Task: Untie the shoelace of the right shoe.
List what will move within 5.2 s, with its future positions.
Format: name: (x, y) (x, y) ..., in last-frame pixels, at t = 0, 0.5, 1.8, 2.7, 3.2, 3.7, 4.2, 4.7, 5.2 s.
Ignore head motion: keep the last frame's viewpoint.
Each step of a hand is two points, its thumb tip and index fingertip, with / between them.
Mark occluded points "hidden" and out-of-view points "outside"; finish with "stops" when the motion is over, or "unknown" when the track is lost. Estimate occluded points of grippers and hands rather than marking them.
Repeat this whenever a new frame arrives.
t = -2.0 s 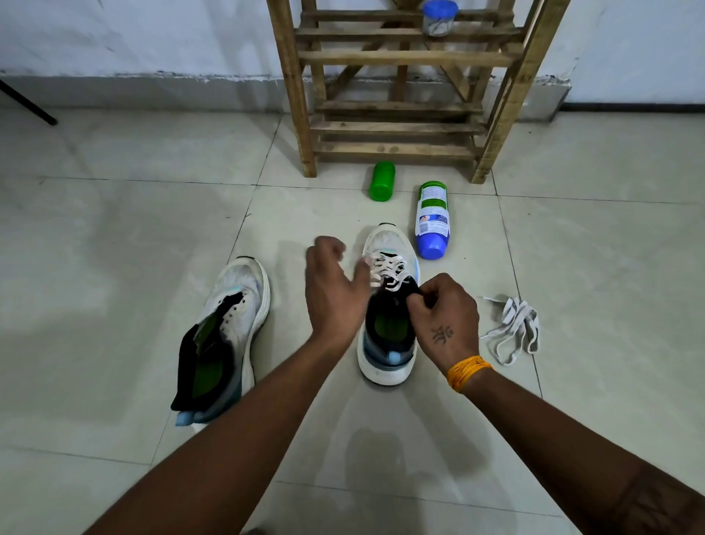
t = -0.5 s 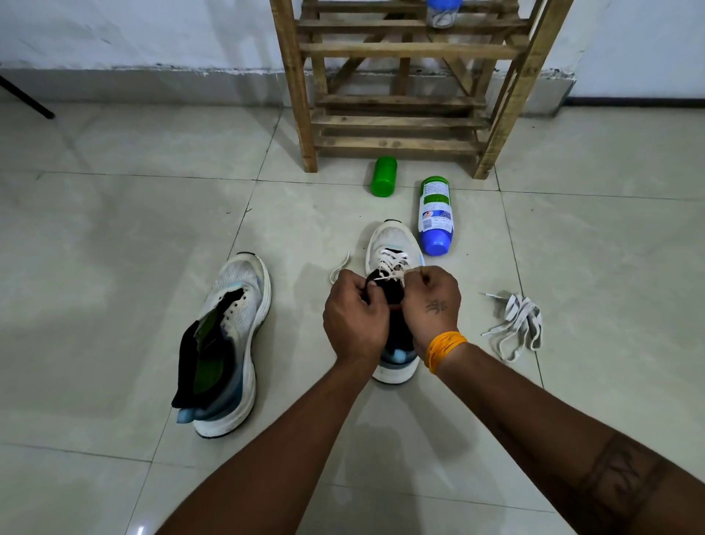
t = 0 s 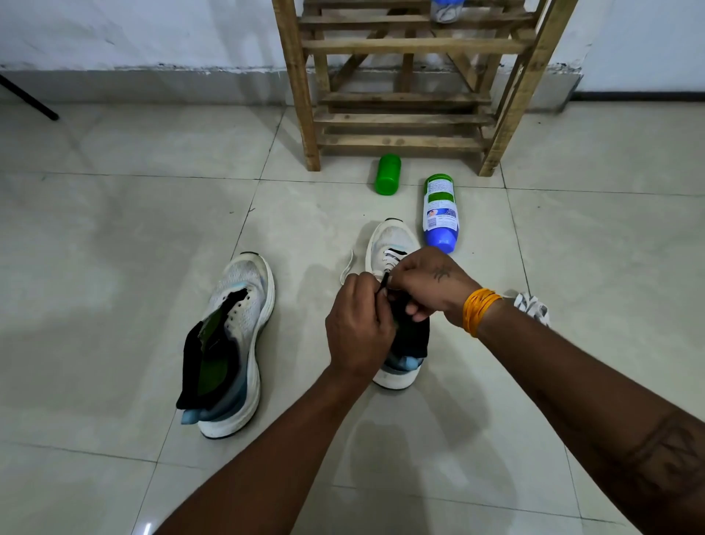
left hand: (372, 292)/(370, 300) (365, 290)/(360, 297) (363, 294)/(360, 301) (373, 283)/(376, 295) (373, 288)/(380, 290) (367, 294)/(373, 288) (380, 292)/(384, 293) (382, 282)/(374, 285) (375, 289)/(371, 303)
right hand: (393, 283)/(390, 293) (421, 272)/(415, 282) (375, 285)/(378, 297) (388, 285)/(388, 289) (392, 290)/(391, 292) (387, 291)/(384, 296) (397, 286)/(393, 297) (390, 284)/(391, 296) (390, 287)/(386, 303)

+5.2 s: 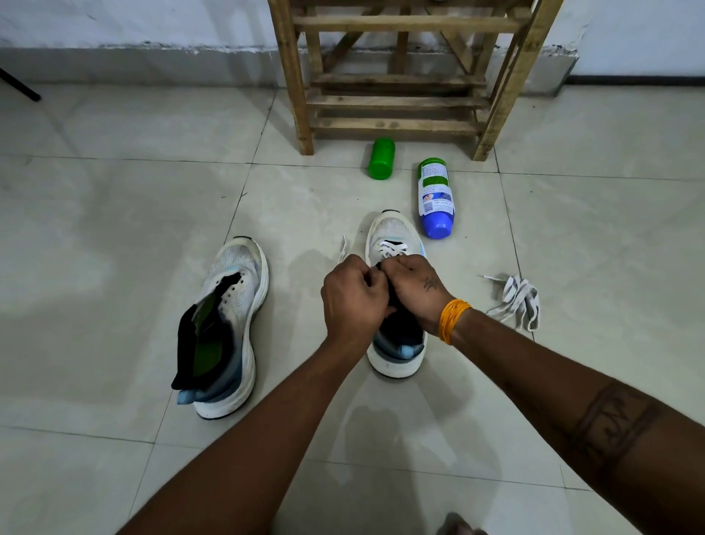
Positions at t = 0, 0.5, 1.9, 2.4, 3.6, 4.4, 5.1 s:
white sneaker with black collar and blue heel: (395, 296) (398, 295) (392, 294) (393, 293) (390, 291) (383, 284) (379, 282)
left hand: (369, 271)/(364, 285) (367, 271)/(360, 287) (380, 262)/(388, 243) (338, 242)/(342, 235) (389, 264)/(390, 273) (388, 263)/(397, 261) (387, 257)/(386, 267)
right hand: (383, 269)/(379, 284) (420, 247)/(413, 258) (412, 275)/(422, 286) (416, 274)/(426, 287) (416, 252)/(417, 272) (407, 263)/(405, 270) (402, 263)/(407, 273)

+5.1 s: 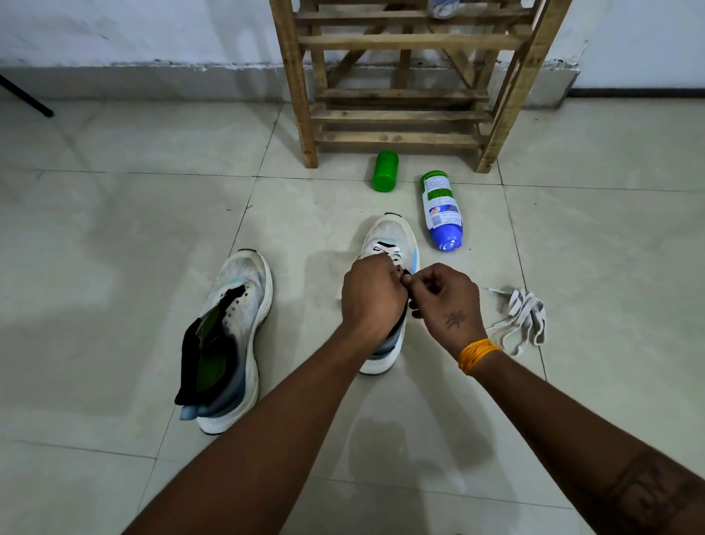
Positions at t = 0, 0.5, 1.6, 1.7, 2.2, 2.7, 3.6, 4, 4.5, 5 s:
white sneaker with black collar and blue heel: (383, 296) (392, 297) (391, 311) (390, 315) (395, 317) (392, 321) (399, 326) (397, 330) (396, 330) (403, 333)
white shoelace: (389, 254) (400, 258) (378, 270) (390, 271) (382, 281) (389, 276) (384, 289) (382, 288) (384, 288) (392, 292)
left hand: (391, 270)/(390, 280) (388, 268)/(374, 264) (369, 287)/(367, 295) (367, 291)/(364, 298) (369, 300)/(364, 306) (367, 302)/(362, 305) (383, 300)/(372, 298) (381, 303)/(370, 293) (374, 303)/(369, 301) (372, 306)/(369, 306)
right hand: (407, 276)/(411, 286) (408, 278)/(420, 280) (388, 275)/(392, 272) (415, 256)/(418, 256) (388, 290)/(392, 285) (411, 287)/(396, 243) (394, 293)/(390, 283) (386, 297)/(386, 304) (385, 300)/(382, 311) (395, 299)/(395, 305)

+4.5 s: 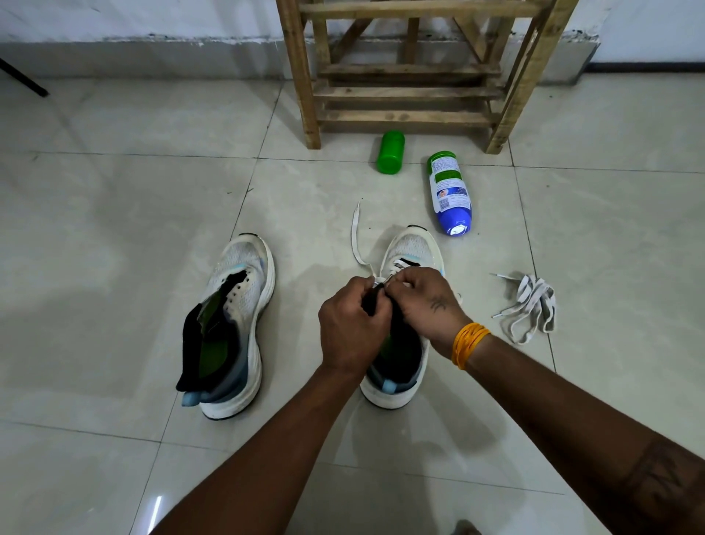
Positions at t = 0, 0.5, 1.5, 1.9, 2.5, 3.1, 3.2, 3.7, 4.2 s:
white sneaker with black collar and blue heel: (401, 318) (408, 320) (395, 305) (397, 308) (396, 307) (400, 305) stops
white shoelace: (389, 275) (397, 278) (396, 269) (405, 265) (389, 261) (407, 261) (411, 269) (391, 259) (409, 260)
left hand: (379, 289)/(373, 287) (376, 292)/(374, 293) (354, 286)/(346, 293) (393, 267)/(400, 255) (350, 247)/(353, 241) (398, 263)/(400, 257) (409, 275)/(408, 265) (348, 242)/(353, 239) (394, 245)/(393, 248)
right hand: (390, 287)/(387, 298) (401, 286)/(400, 292) (441, 286)/(455, 298) (422, 288)/(436, 301) (426, 281)/(440, 296) (432, 282)/(444, 297) (431, 284)/(443, 298) (434, 280)/(444, 296) (438, 280)/(448, 296)

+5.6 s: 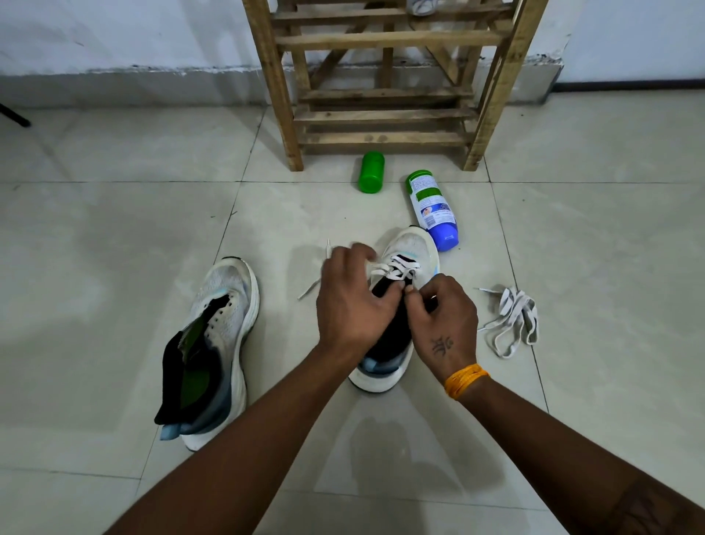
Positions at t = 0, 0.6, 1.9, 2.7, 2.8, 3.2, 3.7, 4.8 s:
white sneaker with black collar and blue heel: (394, 310) (391, 321) (390, 324) (388, 327) (388, 328) (393, 329) (386, 328) (385, 329)
white shoelace: (397, 269) (368, 277) (363, 280) (360, 283) (360, 285) (365, 287) (368, 283) (386, 287)
left hand: (395, 280)/(373, 260) (365, 292)/(360, 300) (360, 299)/(354, 307) (358, 305)/(353, 312) (357, 303)/(351, 312) (357, 307)/(350, 316) (364, 294)/(360, 291) (359, 297)/(360, 296)
right hand: (412, 287)/(423, 304) (380, 283)/(393, 286) (379, 285)/(388, 284) (369, 296)/(379, 295) (367, 294)/(381, 298) (373, 301)/(389, 305) (376, 294)/(376, 299) (435, 246)/(431, 245)

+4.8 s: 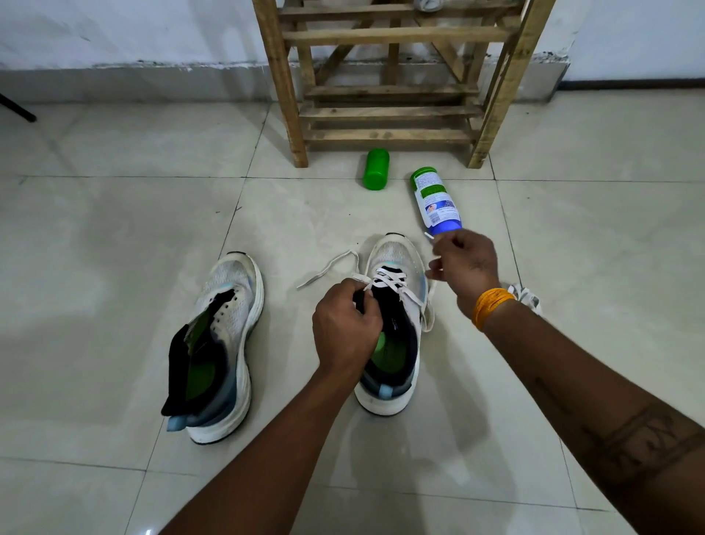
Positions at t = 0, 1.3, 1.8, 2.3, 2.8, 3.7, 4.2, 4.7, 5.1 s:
white shoelace: (391, 282) (408, 284) (388, 283) (382, 277) (401, 279) (369, 275) (373, 274) (379, 275) (366, 276)
left hand: (365, 293)/(365, 291) (403, 287)/(400, 284) (367, 279)/(374, 261) (329, 255)/(326, 254) (377, 273)/(374, 270) (370, 291)/(369, 299) (375, 292)/(372, 300) (369, 294)/(366, 303) (368, 297)/(364, 305)
right hand: (440, 242)/(437, 241) (420, 298)/(430, 305) (417, 304)/(426, 311) (428, 302)/(437, 309) (429, 303)/(437, 310) (382, 290)/(385, 284) (389, 277)/(393, 256) (431, 255)/(436, 250) (385, 288)/(390, 281)

